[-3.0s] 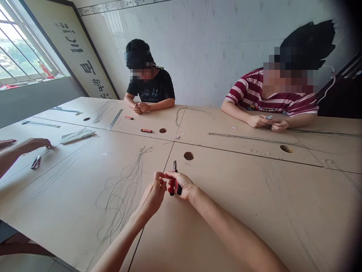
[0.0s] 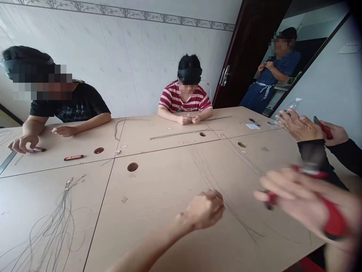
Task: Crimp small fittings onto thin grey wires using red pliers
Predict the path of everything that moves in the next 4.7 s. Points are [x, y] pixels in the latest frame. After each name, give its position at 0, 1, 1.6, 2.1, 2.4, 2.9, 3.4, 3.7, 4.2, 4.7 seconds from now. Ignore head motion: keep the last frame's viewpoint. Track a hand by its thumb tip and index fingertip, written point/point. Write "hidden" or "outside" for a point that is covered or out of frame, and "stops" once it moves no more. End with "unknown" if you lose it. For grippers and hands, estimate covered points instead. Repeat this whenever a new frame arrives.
red-handled pliers: [313, 185] [170, 157] [170, 157] [173, 154] [171, 156] [171, 155] [170, 164] [171, 166] [171, 164] [173, 158]
thin grey wire: [226, 206] [163, 190] [162, 186] [168, 185] [169, 189] [168, 187] [169, 190] stops
left hand: [225, 210]/[226, 212] [155, 154]/[161, 160] [153, 155]/[159, 160] [156, 155]/[161, 163] [161, 161]/[165, 169] [157, 160]/[158, 170] [157, 169]/[154, 173] [158, 172]/[155, 175] [153, 152]/[155, 169] [162, 160]/[162, 164]
right hand: [277, 164]/[280, 177] [161, 159]/[161, 163] [160, 158]/[161, 163] [163, 154]/[162, 157] [162, 157]/[162, 163] [163, 157]/[159, 158] [163, 167]/[159, 168] [167, 168]/[161, 169] [168, 165]/[165, 167] [168, 159]/[168, 162]

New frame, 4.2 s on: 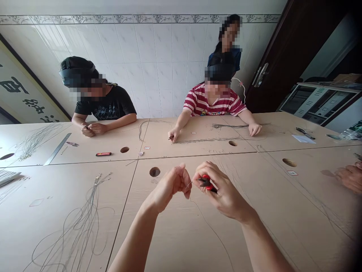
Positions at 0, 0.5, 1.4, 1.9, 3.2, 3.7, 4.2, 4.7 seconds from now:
red-handled pliers: [207, 183] [208, 175] [207, 176] [205, 177] [208, 176] [218, 167] [230, 163] [240, 163]
thin grey wire: [206, 220] [207, 219] [207, 219] [207, 219] [207, 220] [209, 219] [219, 207] [179, 157]
left hand: [184, 164]/[186, 185] [196, 176]/[195, 180] [191, 172]/[192, 177] [192, 174]/[192, 181] [192, 172]/[194, 178] [201, 180]/[201, 189] [227, 231]/[225, 241] unknown
right hand: [202, 183]/[199, 186] [201, 174]/[202, 179] [198, 175]/[202, 180] [198, 176]/[201, 182] [199, 175]/[202, 180] [209, 167]/[212, 172] [220, 162]/[222, 167] [228, 160]/[230, 166]

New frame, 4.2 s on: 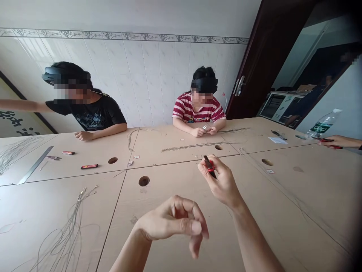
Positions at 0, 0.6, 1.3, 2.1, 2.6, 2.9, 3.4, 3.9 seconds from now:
red-handled pliers: [210, 166] [217, 165] [223, 167] [206, 174] [205, 170] [203, 171] [201, 171] [210, 162]
thin grey wire: [200, 208] [164, 164] [205, 197] [166, 197] [187, 164] [187, 165] [187, 167] [167, 202]
right hand: [201, 166]/[203, 171] [207, 163]/[209, 169] [211, 163]/[213, 166] [199, 171]/[199, 174] [197, 168]/[198, 171] [196, 168]/[197, 172] [194, 169]/[196, 173] [201, 162]/[201, 165]

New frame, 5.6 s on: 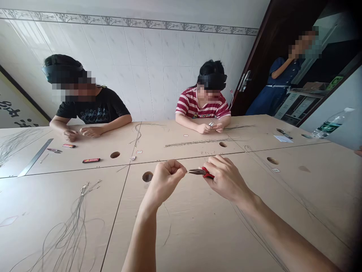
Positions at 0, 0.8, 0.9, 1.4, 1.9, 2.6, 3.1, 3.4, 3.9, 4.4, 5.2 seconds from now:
red-handled pliers: [204, 172] [206, 173] [206, 172] [209, 172] [208, 177] [210, 185] [211, 187] [212, 186] [217, 179] [217, 188] [218, 192]
thin grey wire: [169, 214] [171, 216] [170, 213] [171, 201] [186, 186] [188, 190] [185, 192] [186, 192] [193, 183] [197, 194] [197, 198]
left hand: [185, 169]/[184, 176] [189, 169]/[188, 177] [191, 172]/[189, 177] [179, 161]/[181, 161] [172, 151]/[167, 167] [174, 157]/[164, 172] [175, 159]/[164, 173] [175, 158]/[165, 174] [192, 175]/[197, 187] [190, 195]/[186, 203] [187, 197]/[186, 209]
right hand: [204, 169]/[206, 174] [204, 168]/[208, 174] [205, 168]/[209, 174] [212, 169]/[213, 176] [213, 177]/[212, 182] [215, 183]/[217, 190] [219, 183]/[220, 191] [220, 182]/[219, 189] [224, 175]/[224, 181] [226, 178]/[226, 187] [229, 183]/[227, 191]

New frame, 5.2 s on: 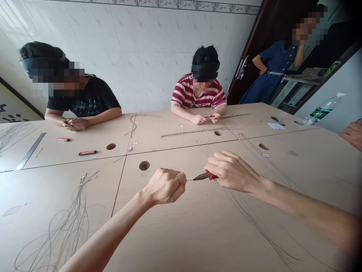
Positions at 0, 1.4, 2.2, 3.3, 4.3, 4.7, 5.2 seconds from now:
red-handled pliers: [208, 175] [193, 163] [190, 167] [195, 175] [199, 171] [202, 170] [229, 162]
thin grey wire: [188, 181] [177, 171] [175, 172] [179, 173] [182, 172] [177, 171] [176, 160]
left hand: [179, 180]/[177, 190] [170, 170]/[174, 179] [171, 176]/[174, 172] [176, 174]/[174, 178] [180, 172]/[177, 179] [160, 161]/[162, 158] [141, 161]/[146, 169]
right hand: [218, 167]/[216, 174] [181, 165]/[185, 175] [179, 171]/[189, 177] [185, 177]/[185, 178] [188, 172]/[189, 178] [191, 172]/[195, 178] [217, 162]/[221, 169]

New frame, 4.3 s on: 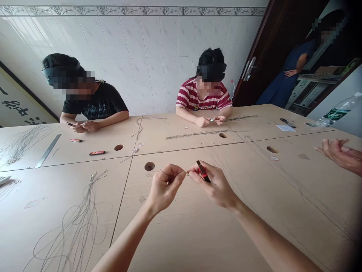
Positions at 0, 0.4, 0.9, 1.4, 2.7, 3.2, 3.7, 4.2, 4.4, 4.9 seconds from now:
red-handled pliers: [203, 172] [206, 171] [233, 163] [233, 169] [222, 173] [221, 165] [217, 163] [215, 168] [217, 167] [213, 167]
thin grey wire: [186, 172] [181, 171] [181, 161] [164, 179] [183, 212] [199, 190] [182, 167] [182, 164] [175, 206] [173, 204]
left hand: [184, 172]/[181, 179] [165, 161]/[167, 158] [147, 160]/[152, 168] [148, 167]/[145, 172] [194, 155]/[203, 166] [208, 212]/[211, 265] [143, 176]/[157, 239] [173, 142]/[188, 143] [191, 160]/[196, 166] [194, 168]/[192, 174]
right hand: [192, 173]/[193, 178] [194, 172]/[199, 179] [221, 163]/[225, 170] [221, 168]/[229, 178] [208, 174]/[213, 182] [208, 163]/[212, 174] [203, 162]/[208, 174] [202, 167]/[206, 177] [203, 166]/[207, 176] [200, 167]/[204, 177]

